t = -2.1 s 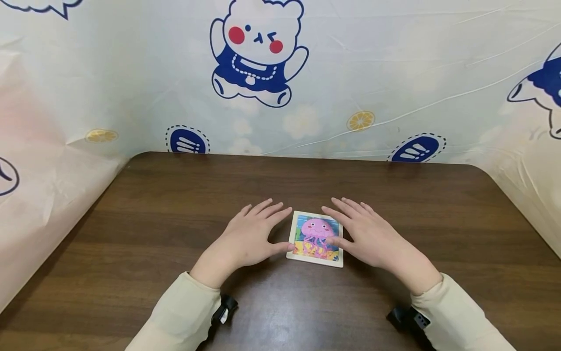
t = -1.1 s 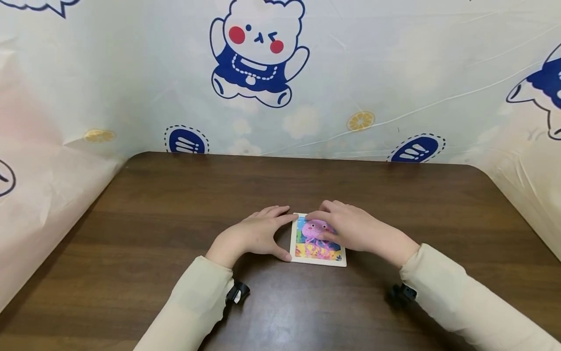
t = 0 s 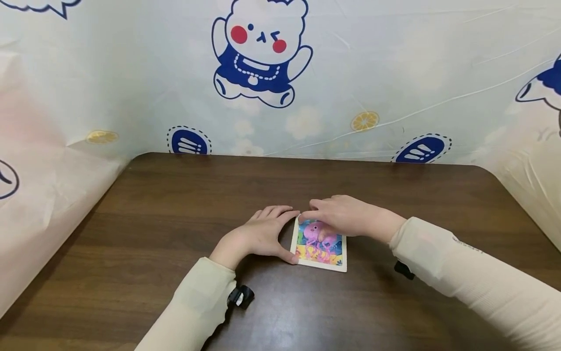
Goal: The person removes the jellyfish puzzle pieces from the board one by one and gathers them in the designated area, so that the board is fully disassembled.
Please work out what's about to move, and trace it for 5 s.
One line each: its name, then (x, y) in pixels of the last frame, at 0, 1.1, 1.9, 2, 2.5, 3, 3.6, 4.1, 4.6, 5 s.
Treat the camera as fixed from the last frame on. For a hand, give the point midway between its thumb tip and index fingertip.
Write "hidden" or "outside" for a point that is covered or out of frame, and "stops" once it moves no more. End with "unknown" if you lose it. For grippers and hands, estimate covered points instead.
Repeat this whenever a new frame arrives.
light blue corner puzzle piece: (309, 228) (309, 228) (307, 227) (307, 227) (308, 227) (308, 226) (310, 226) (317, 224) (340, 208) (356, 203)
right hand: (299, 232) (302, 225) (302, 227) (302, 227) (302, 229) (303, 228) (307, 227) (316, 225) (337, 211) (353, 205)

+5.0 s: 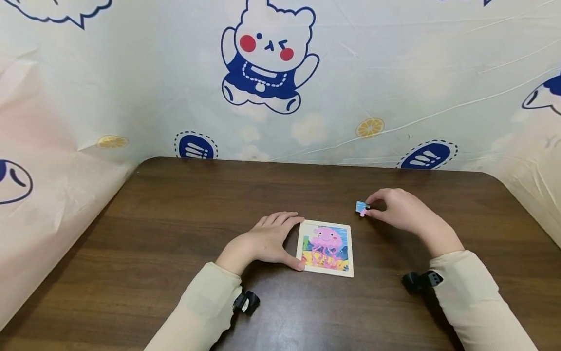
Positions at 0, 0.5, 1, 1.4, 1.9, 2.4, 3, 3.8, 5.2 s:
pink jellyfish-face puzzle piece: (326, 234) (326, 234) (326, 234) (326, 234) (326, 234) (326, 234) (326, 234) (325, 233) (338, 225)
right hand: (358, 210) (365, 209) (364, 210) (353, 209) (331, 218) (317, 230) (312, 235) (314, 235) (331, 219)

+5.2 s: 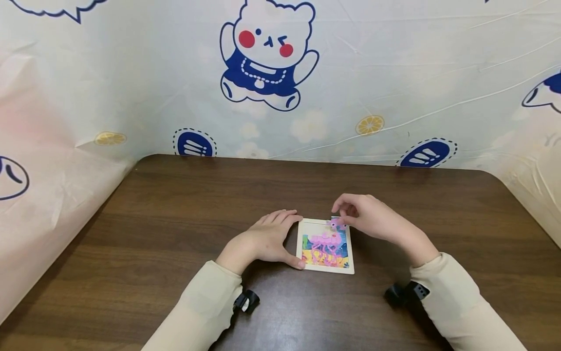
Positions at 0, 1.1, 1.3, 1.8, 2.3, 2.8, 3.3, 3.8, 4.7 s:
pink jellyfish-face puzzle piece: (337, 223) (384, 204) (387, 205) stops
right hand: (330, 217) (377, 200) (382, 202) (380, 206) (374, 202) (353, 210) (333, 227) (328, 238) (328, 237)

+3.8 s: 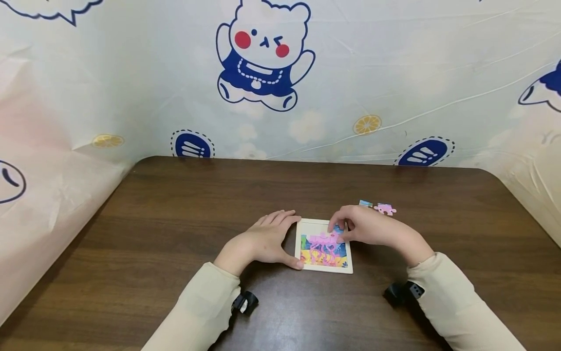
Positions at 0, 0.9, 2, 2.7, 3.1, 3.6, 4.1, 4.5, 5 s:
blue and pink corner puzzle piece: (337, 231) (337, 231) (341, 226) (371, 209) (389, 206) (405, 209) stops
right hand: (326, 238) (326, 237) (331, 226) (360, 207) (378, 201) (394, 204) (394, 204) (395, 203) (365, 204)

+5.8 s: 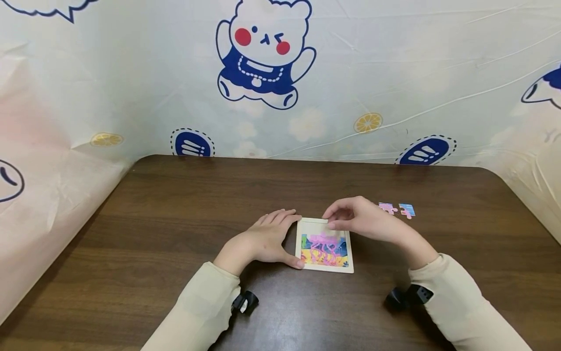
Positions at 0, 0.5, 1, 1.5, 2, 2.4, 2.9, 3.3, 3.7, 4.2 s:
green and blue edge puzzle piece: (309, 242) (309, 242) (309, 242) (309, 242) (309, 241) (310, 242) (312, 242) (319, 238) (338, 222) (358, 213)
right hand: (319, 224) (306, 235) (304, 242) (306, 242) (305, 239) (305, 241) (308, 239) (316, 235) (335, 221) (354, 213)

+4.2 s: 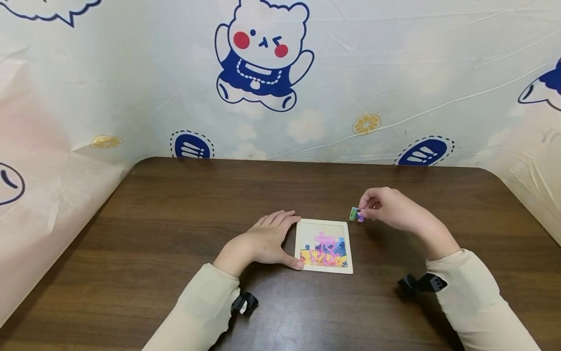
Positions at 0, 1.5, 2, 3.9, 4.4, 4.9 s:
green and blue edge puzzle piece: (357, 214) (366, 223) stops
right hand: (353, 214) (360, 218) (345, 213) (314, 242) stops

